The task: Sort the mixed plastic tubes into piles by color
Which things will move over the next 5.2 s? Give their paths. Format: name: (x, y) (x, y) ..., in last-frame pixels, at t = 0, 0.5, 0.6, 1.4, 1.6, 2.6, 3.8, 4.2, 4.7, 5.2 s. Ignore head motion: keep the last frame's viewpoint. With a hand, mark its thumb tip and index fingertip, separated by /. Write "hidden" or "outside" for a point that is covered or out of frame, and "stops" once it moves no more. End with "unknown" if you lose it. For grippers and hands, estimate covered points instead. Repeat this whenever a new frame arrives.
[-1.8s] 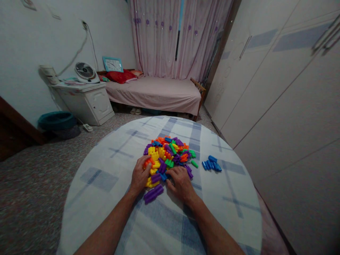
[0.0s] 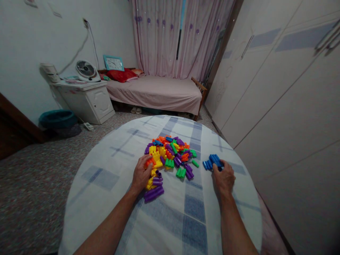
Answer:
blue tube piece: hidden hidden hidden (184, 159) (185, 162) (187, 153) (219, 158) stops
slim blue tube piece: (157, 142) (157, 142) (157, 142) (157, 142) (157, 142) (157, 142) (157, 142) (157, 142) (157, 142) (181, 145)
right hand: (216, 164)/(220, 160) (198, 164)/(197, 158) (190, 165)/(189, 160) (183, 163)/(183, 157) (183, 163)/(186, 156) (192, 155)/(189, 153) (185, 160)/(184, 153) (169, 162)/(170, 150) (157, 149)/(155, 142) (185, 149)/(183, 143)

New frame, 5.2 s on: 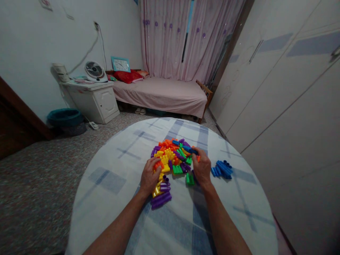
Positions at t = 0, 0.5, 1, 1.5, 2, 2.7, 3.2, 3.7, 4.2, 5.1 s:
slim blue tube piece: (190, 150) (211, 162) stops
purple triple tube block: hidden hidden hidden hidden hidden hidden hidden (157, 150) (154, 149) (140, 151)
long purple tube block: (161, 200) (161, 200) (161, 200) (161, 200) (161, 200) (161, 200) (164, 195) (178, 178) (177, 181) (177, 181)
left hand: (159, 166)/(161, 160) (159, 166)/(161, 160) (159, 166)/(161, 160) (160, 166)/(162, 160) (160, 166)/(162, 160) (158, 165)/(159, 159) (164, 206)/(168, 174) (182, 182)/(181, 164) (153, 151)/(155, 146) (136, 148)/(138, 144)
right hand: (194, 154)/(192, 149) (216, 165)/(213, 161) (199, 162)/(199, 155) (191, 163)/(193, 155) (195, 154)/(197, 148) (196, 163)/(196, 156) (197, 164)/(196, 158) (196, 165)/(195, 158) stops

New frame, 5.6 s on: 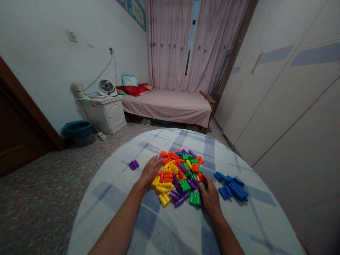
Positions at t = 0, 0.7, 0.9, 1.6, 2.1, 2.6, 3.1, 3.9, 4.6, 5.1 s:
small purple tube piece: (159, 158) (144, 156) (144, 161) (149, 162) stops
slim purple tube piece: hidden (182, 169) (182, 169) (185, 169) (164, 155) (140, 155) stops
small purple tube piece: hidden hidden hidden hidden hidden (175, 180) (175, 180) (172, 176) (140, 165) (146, 169)
left hand: (160, 164)/(164, 159) (144, 162)/(148, 158) (142, 163)/(144, 159) (182, 171)/(184, 165) (164, 159)/(163, 154) (140, 157)/(138, 151) (166, 172)/(168, 166) (173, 176)/(172, 174) (142, 163)/(143, 161) (179, 191)/(181, 180)

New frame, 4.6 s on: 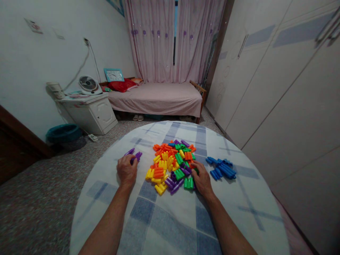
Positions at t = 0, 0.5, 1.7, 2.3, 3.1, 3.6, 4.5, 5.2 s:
purple double tube piece: (173, 176) (173, 175) (132, 161) (128, 168) stops
purple double tube piece: (170, 183) (170, 183) (170, 183) (172, 183) (133, 160) stops
long purple tube block: (177, 186) (177, 186) (177, 186) (177, 186) (177, 186) (177, 185) (172, 176) (133, 158)
left hand: (136, 158)/(136, 157) (173, 179)/(174, 169) (136, 159)/(135, 153) (172, 185)/(177, 180) (137, 159)/(135, 153) (181, 192)/(177, 181) (172, 180)/(173, 174) (135, 159)/(131, 157)

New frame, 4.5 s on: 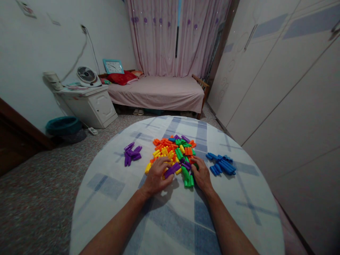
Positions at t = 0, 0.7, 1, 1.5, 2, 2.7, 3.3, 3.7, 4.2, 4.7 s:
long purple tube block: (172, 170) (133, 152) (138, 159) stops
orange triple tube block: (156, 142) (156, 142) (156, 142) (156, 142) (156, 142) (158, 141) (155, 143) (150, 147) (137, 175) (136, 178)
left hand: (172, 174)/(173, 169) (135, 153)/(131, 150) (133, 153)/(130, 148) (157, 163)/(159, 160) (153, 161)/(153, 157) (155, 146)/(160, 141) (155, 147)/(157, 145) (150, 151)/(153, 144) (139, 177)/(142, 169) (132, 164)/(128, 155)

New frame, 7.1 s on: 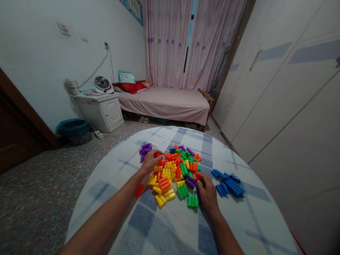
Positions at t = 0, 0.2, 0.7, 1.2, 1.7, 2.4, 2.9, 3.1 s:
orange tube piece: (158, 154) (145, 164) (141, 180) (135, 181) (135, 181) (135, 181) hidden hidden
orange tube piece: hidden (161, 162) (161, 162) (161, 161) (159, 157) (135, 172) (137, 170) (137, 170)
left hand: (162, 156)/(163, 155) (150, 163)/(151, 162) (147, 177)/(148, 175) (163, 162)/(162, 162) (162, 160)/(161, 157) (137, 172)/(138, 170) (158, 164)/(162, 161) (162, 162)/(165, 163)

